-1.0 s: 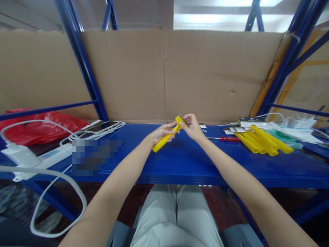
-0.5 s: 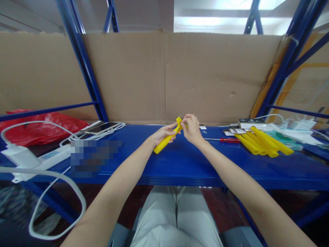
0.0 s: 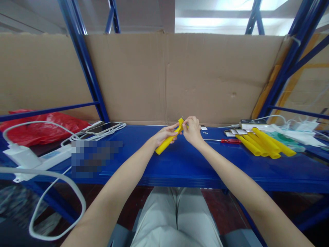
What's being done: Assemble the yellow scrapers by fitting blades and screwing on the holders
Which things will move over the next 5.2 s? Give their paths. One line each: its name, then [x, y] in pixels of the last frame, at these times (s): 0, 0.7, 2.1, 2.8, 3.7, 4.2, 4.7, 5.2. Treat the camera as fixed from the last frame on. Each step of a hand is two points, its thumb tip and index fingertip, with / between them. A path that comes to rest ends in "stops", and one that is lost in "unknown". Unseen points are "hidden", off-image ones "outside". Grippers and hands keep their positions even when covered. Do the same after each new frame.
yellow scraper: [170, 139] [170, 140] [167, 145] [162, 152] [173, 140] [173, 136] stops
metal scraper blade: [184, 120] [184, 121] [179, 120] [165, 122] [177, 115] [178, 113] [178, 113] [181, 113]
left hand: [179, 134]/[181, 122] [179, 134]/[182, 123] [176, 138]/[179, 125] [166, 142]/[164, 127] [180, 130]/[178, 119] [180, 129]/[181, 117] [180, 127]/[180, 117] [182, 127]/[183, 117]
right hand: [184, 124]/[183, 125] [185, 125]/[184, 126] [181, 127]/[180, 128] [173, 125]/[173, 126] [182, 119]/[183, 119] stops

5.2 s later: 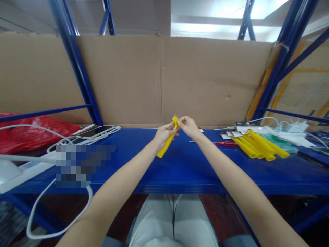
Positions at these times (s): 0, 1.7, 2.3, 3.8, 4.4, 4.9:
yellow scraper: [169, 137] [160, 140] [160, 140] [156, 141] stops
red-handled screwdriver: [218, 143] [218, 143] [194, 139] [191, 133] stops
left hand: [178, 130]/[178, 120] [166, 133]/[165, 122] [166, 133]/[166, 124] [160, 137]/[161, 129] stops

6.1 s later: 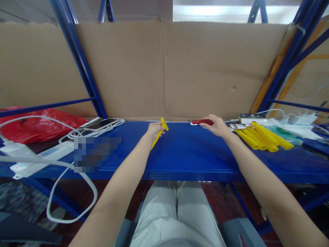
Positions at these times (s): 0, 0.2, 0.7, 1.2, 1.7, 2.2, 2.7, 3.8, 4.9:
red-handled screwdriver: [194, 122] [193, 123] [193, 122] [193, 120] [192, 122] [191, 123] [192, 125] [193, 127] [192, 130]
left hand: [163, 128]/[163, 122] [162, 129]/[162, 122] [162, 128]/[162, 122] [163, 124]/[161, 117] [164, 121]/[160, 116] [162, 124]/[160, 118] [162, 125]/[160, 120] stops
right hand: [200, 124]/[201, 121] [200, 124]/[203, 119] [200, 119]/[204, 118] [199, 121]/[204, 122] [199, 121]/[202, 125] [199, 123]/[199, 125] [197, 128]/[197, 126] [198, 131]/[198, 127] [195, 134]/[196, 131]

